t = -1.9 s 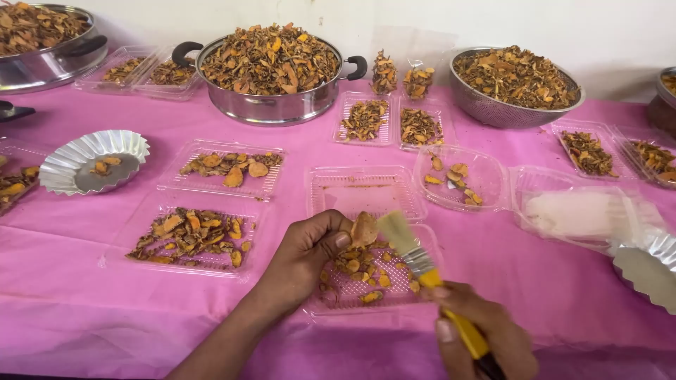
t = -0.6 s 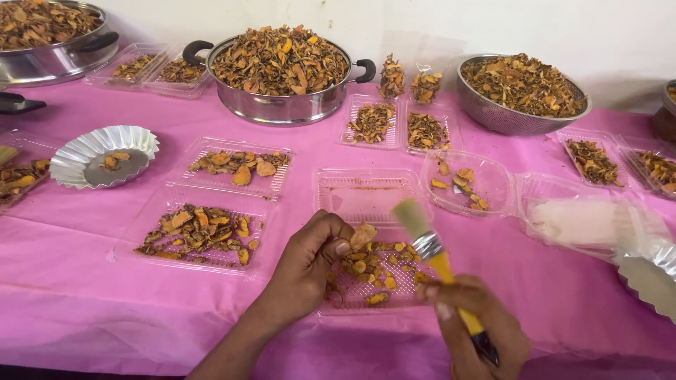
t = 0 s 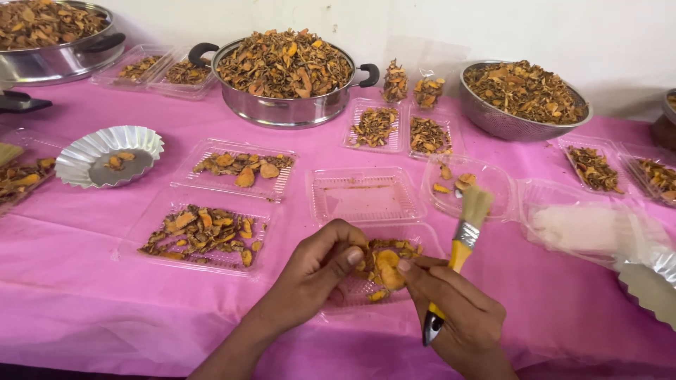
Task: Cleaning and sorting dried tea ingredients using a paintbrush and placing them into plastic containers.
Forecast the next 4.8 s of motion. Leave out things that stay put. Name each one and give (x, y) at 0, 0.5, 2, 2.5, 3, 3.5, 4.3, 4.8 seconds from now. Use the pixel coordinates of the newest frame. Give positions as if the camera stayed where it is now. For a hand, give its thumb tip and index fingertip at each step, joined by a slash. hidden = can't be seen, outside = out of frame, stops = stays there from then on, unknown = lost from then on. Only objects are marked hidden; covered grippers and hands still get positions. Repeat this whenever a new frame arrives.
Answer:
yellow-handled paintbrush: (455, 262) (431, 247) (437, 287) (451, 287) (436, 286) (424, 285) (437, 286) (444, 193)
large round dried orange slice: (389, 268) (371, 255) (362, 234) (361, 232) (359, 234) (358, 231) (356, 231) (407, 205)
left hand: (359, 251)/(365, 253) (362, 255)/(348, 271) (354, 238)/(336, 257) (352, 239)/(334, 256) (352, 240)/(333, 258) (351, 238)/(335, 257) (348, 238)/(336, 256) (351, 245)/(351, 242)
right hand: (403, 273)/(407, 264) (393, 275)/(387, 258) (441, 297)/(440, 266) (463, 304)/(445, 283) (445, 297)/(421, 282) (432, 304)/(418, 284) (450, 295)/(426, 297) (410, 208)/(409, 208)

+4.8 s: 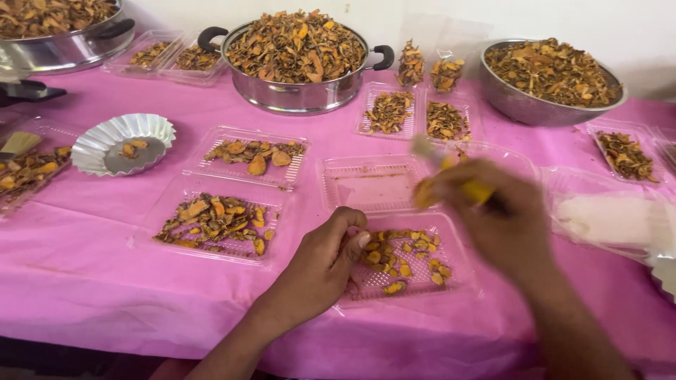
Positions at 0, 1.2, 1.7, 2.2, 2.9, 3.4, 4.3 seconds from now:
yellow-handled paintbrush: (465, 182) (399, 234) (432, 227) (431, 229) (452, 245) (432, 296) (418, 235)
small dried orange slice: hidden hidden (394, 239) (394, 239) (379, 226) (373, 218) (384, 248)
left hand: (365, 235)/(365, 232) (348, 244)/(356, 249) (390, 251)/(392, 252) (385, 244)/(380, 258) (375, 230)/(370, 243) (371, 218)/(369, 236) (380, 244)/(365, 260)
right hand: (428, 197)/(426, 197) (377, 260)/(369, 260) (396, 244)/(396, 244) (399, 248)/(397, 239) (467, 252)/(444, 226) (450, 308)/(422, 289) (401, 260)/(393, 241)

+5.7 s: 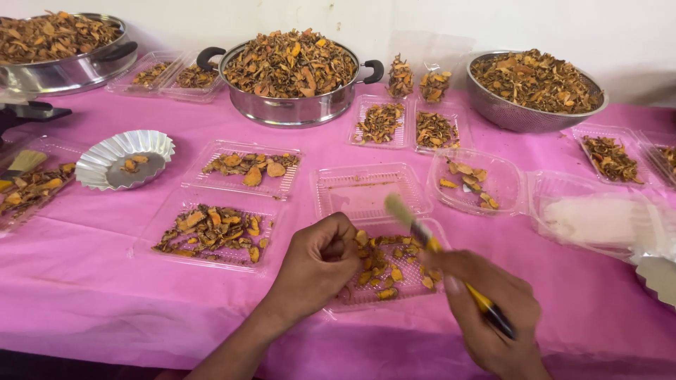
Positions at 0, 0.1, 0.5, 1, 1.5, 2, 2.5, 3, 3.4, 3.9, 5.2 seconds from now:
yellow-handled paintbrush: (449, 266) (426, 234) (455, 182) (431, 207) (426, 234) (427, 241) (449, 261) (405, 293) (403, 309) (401, 226) (454, 279)
small dried orange slice: hidden hidden hidden hidden hidden (379, 245) (357, 225) (355, 226) (355, 226) (370, 248) (364, 240)
left hand: (352, 261)/(342, 260) (362, 268)/(352, 263) (353, 248)/(353, 250) (345, 253)/(350, 262) (345, 248)/(347, 256) (375, 252)/(359, 268) (351, 235)/(345, 250) (351, 237)/(346, 246) (349, 250)/(342, 251) (364, 254)/(357, 268) (361, 250)/(356, 254)
right hand: (449, 278)/(432, 260) (412, 252)/(400, 228) (431, 195)/(429, 197) (419, 243)/(396, 243) (407, 267)/(395, 261) (390, 270)/(386, 258) (466, 273)/(442, 219) (422, 316)/(389, 290) (417, 333)/(392, 319) (385, 255)/(377, 239) (457, 296)/(439, 278)

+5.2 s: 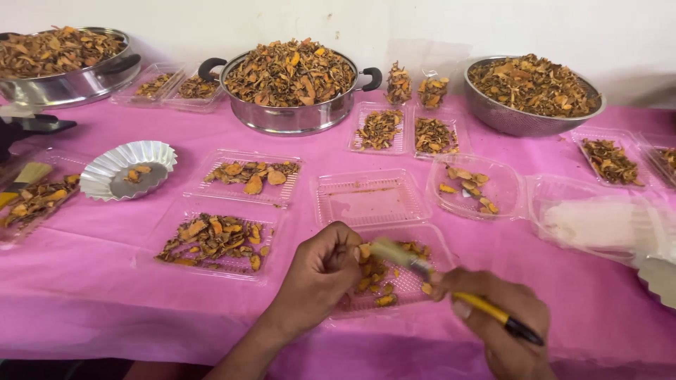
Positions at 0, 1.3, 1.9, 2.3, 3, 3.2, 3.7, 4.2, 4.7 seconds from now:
yellow-handled paintbrush: (454, 289) (397, 231) (386, 237) (402, 239) (440, 244) (463, 270) (422, 306) (449, 309) (409, 252)
left hand: (362, 260)/(357, 264) (349, 260)/(352, 265) (353, 261)/(353, 271) (363, 251)/(353, 271) (373, 270)/(355, 266) (360, 265)/(354, 264) (363, 259)/(358, 259) (349, 256)/(349, 257) (359, 263)/(354, 263)
right hand: (458, 306)/(439, 288) (386, 263)/(372, 261) (374, 273)/(369, 272) (390, 261)/(377, 255) (436, 261)/(411, 236) (483, 273)/(447, 248) (444, 331)/(411, 295) (479, 330)/(447, 297) (392, 271)/(389, 255)

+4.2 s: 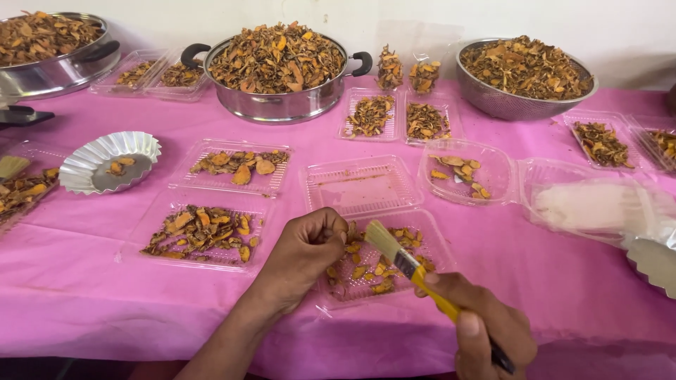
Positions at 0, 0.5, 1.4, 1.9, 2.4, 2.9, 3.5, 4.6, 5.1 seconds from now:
yellow-handled paintbrush: (438, 294) (399, 238) (433, 257) (412, 298) (421, 296) (391, 229) (436, 185) (399, 229) (444, 269)
small dried brown root piece: (352, 229) (363, 239) (361, 237) (355, 229) (356, 228) (359, 228) hidden hidden hidden
left hand: (340, 244)/(339, 246) (349, 252)/(344, 251) (350, 260)/(342, 262) (357, 238)/(356, 247) (353, 235)/(346, 252) (353, 240)/(355, 247) (335, 248)/(341, 254) (351, 253)/(345, 260) (354, 243)/(344, 255)
right hand: (468, 315)/(436, 283) (382, 259)/(378, 242) (426, 255)/(415, 253) (411, 305)/(394, 287) (425, 303)/(410, 278) (366, 234)/(359, 227) (430, 194)/(426, 202) (388, 261)/(369, 244) (475, 290)/(447, 258)

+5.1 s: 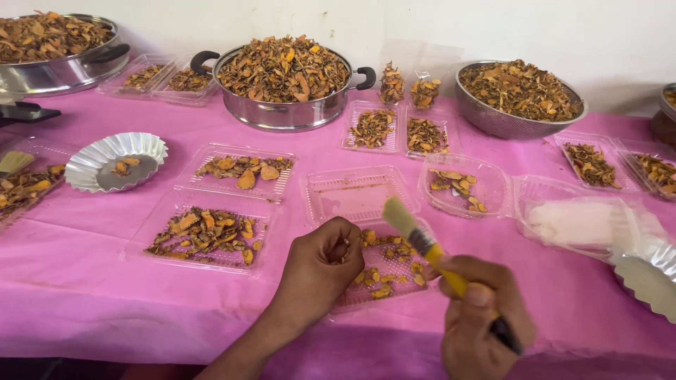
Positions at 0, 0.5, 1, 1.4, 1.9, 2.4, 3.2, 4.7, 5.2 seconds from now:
yellow-handled paintbrush: (451, 275) (409, 313) (389, 308) (425, 302) (424, 294) (402, 236) (461, 291) (412, 203) (360, 229)
dried orange-brown root piece: (368, 236) (361, 231) (356, 229) (357, 236) (362, 241) (368, 245) (368, 244) hidden hidden
left hand: (361, 249)/(352, 260) (356, 241)/(354, 249) (356, 238)/(347, 252) (348, 253)/(342, 254) (356, 260)/(349, 260) (359, 250)/(355, 265) (362, 249)/(354, 262) (323, 256)/(339, 252) (323, 252)/(334, 253)
right hand: (481, 295)/(453, 265) (433, 316)/(398, 313) (393, 322)/(380, 305) (444, 334)/(422, 318) (435, 309)/(413, 292) (383, 257)/(378, 248) (467, 292)/(450, 269) (422, 219)/(377, 207) (346, 263)/(335, 264)

